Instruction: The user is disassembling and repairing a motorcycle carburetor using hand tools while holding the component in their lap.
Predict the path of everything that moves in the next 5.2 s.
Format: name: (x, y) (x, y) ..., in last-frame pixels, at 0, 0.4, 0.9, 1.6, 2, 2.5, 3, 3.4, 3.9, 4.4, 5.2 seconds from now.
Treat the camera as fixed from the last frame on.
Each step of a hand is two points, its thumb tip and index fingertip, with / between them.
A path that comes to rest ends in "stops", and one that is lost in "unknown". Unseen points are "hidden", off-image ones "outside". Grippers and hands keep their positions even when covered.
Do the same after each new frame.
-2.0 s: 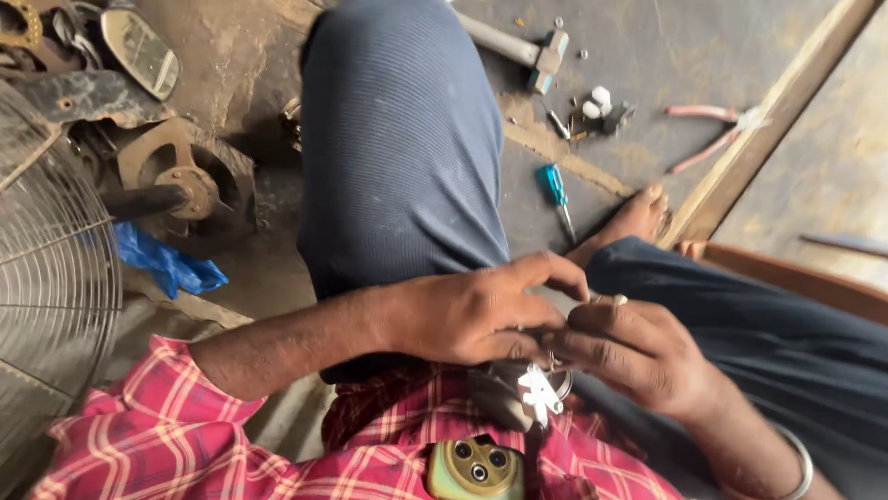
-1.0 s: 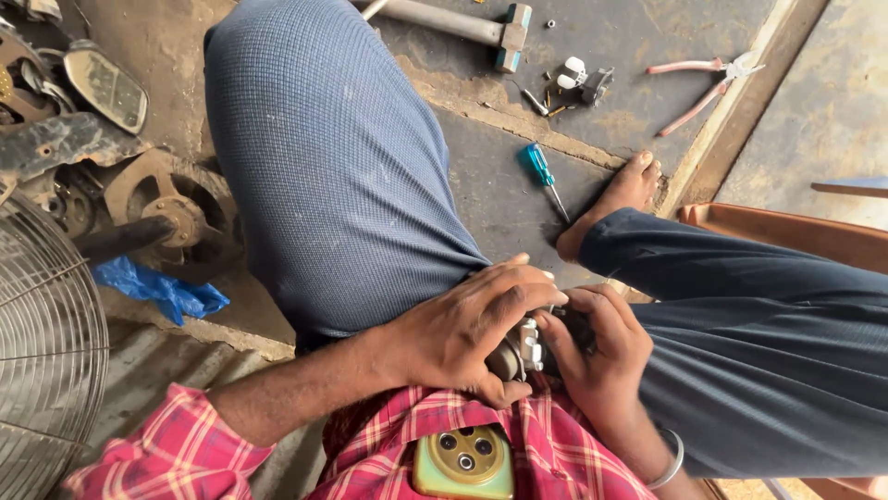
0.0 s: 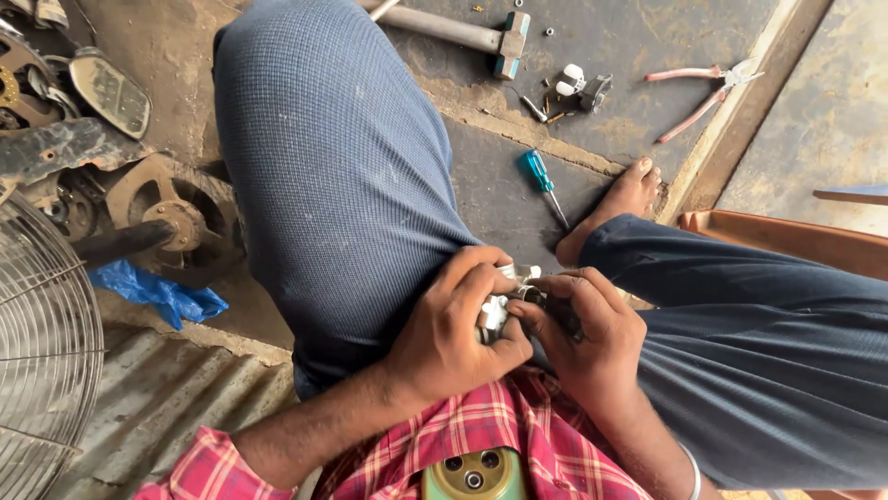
metal carburetor body: (504, 306) (510, 309) (518, 294) (522, 293) (521, 299) (521, 305) (518, 301) (519, 301) (519, 306) stops
small silver throttle pulley: hidden hidden hidden hidden hidden hidden hidden (617, 306) (575, 304) (561, 319) (530, 331)
left hand: (515, 329)/(508, 282) (509, 334)/(520, 290) (512, 323)/(516, 295) (518, 323)/(523, 299) (532, 334)/(519, 301) (527, 332)/(521, 310) (527, 337)/(526, 313) (527, 335)/(525, 314) (527, 329)/(521, 304) (523, 330)/(516, 307) (533, 339)/(507, 322)
right hand: (517, 308)/(541, 288) (514, 321)/(539, 309) (515, 316)/(543, 308) (548, 325)/(550, 309) (546, 336)/(547, 315) (540, 322)/(545, 321) (542, 332)/(541, 332) (613, 322)/(593, 283) (590, 318)/(581, 287) (578, 321)/(566, 301) (551, 330)/(542, 314)

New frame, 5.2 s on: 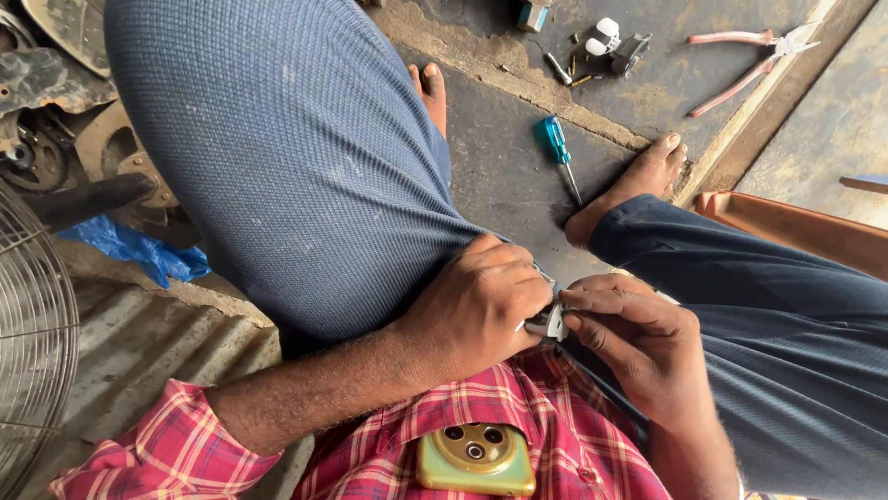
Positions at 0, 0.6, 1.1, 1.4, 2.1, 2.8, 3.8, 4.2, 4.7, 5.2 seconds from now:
metal carburetor body: (536, 299) (539, 297) (547, 299) (551, 291) (549, 292) (546, 297) (530, 304) (528, 304) (523, 313) (527, 324)
left hand: (552, 332)/(526, 312) (547, 338)/(534, 310) (538, 330)/(546, 299) (544, 330)/(548, 299) (560, 324)/(550, 296) (553, 329)/(552, 293) (541, 328)/(543, 295) (540, 330)/(545, 295) (526, 325)/(536, 300) (528, 332)/(535, 306)
right hand: (571, 323)/(564, 305) (557, 360)/(561, 325) (571, 336)/(581, 311) (570, 338)/(579, 315) (558, 345)/(577, 327) (568, 338)/(587, 322) (561, 349)/(575, 320) (546, 345)/(570, 316) (533, 346)/(570, 322) (544, 345)/(568, 324)

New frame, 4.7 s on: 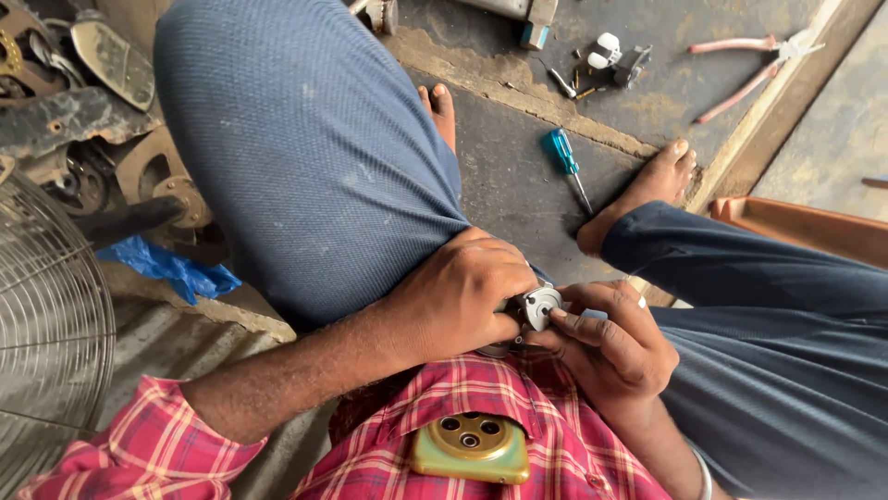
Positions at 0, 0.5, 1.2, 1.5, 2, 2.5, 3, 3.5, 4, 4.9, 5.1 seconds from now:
metal carburetor body: (513, 308) (518, 320) (513, 324) (506, 334) (503, 330) (505, 328) (499, 325) (500, 327) (496, 331) (501, 338) (524, 335)
left hand: (517, 321)/(525, 295) (520, 328)/(524, 302) (519, 322)/(532, 293) (520, 317)/(537, 288) (519, 312)/(534, 290) (522, 307)/(541, 287) (520, 319)/(535, 292) (525, 313)/(541, 287) (502, 314)/(523, 299) (502, 339)/(547, 302) (518, 378)/(534, 292)
right hand: (524, 340)/(557, 313) (535, 339)/(555, 315) (526, 332)/(553, 286) (537, 330)/(555, 288) (530, 331)/(539, 298) (529, 334)/(535, 295) (524, 331)/(536, 290) (528, 336)/(531, 286) (545, 328)/(546, 296) (546, 342)/(556, 251) (550, 334)/(553, 255)

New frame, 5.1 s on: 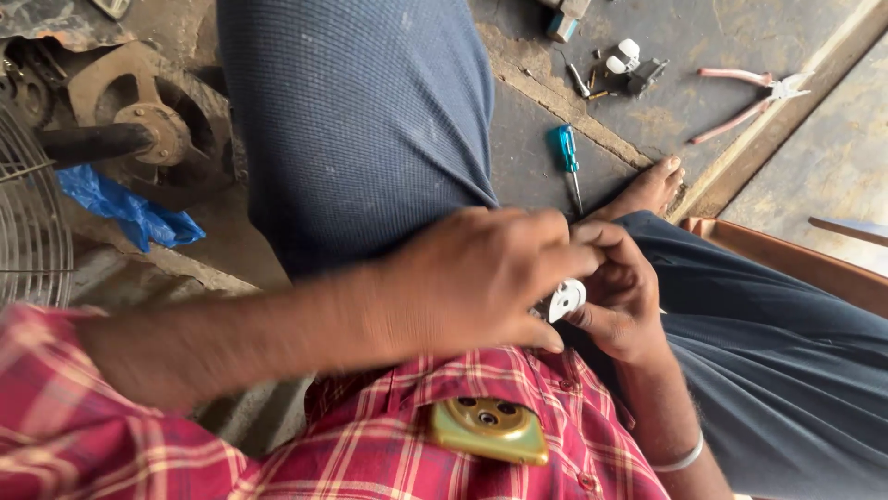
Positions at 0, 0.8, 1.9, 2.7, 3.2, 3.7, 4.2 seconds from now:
metal carburetor body: (538, 311) (514, 291) (521, 286) (516, 272) (518, 269) (521, 322) (521, 324)
small silver throttle pulley: (566, 299) (557, 313) (556, 312) (552, 320) (553, 310) (546, 323) (549, 321)
left hand: (542, 348)/(576, 264) (516, 312)/(518, 295) (545, 333)/(553, 292) (527, 315)/(518, 296) (537, 302)/(527, 292) (548, 290)/(536, 278) (552, 302)/(553, 259)
right hand: (568, 312)/(579, 237) (551, 336)/(549, 296) (547, 324)/(541, 288) (542, 322)/(547, 297) (554, 324)/(543, 290) (536, 340)/(543, 302) (545, 326)/(537, 290)

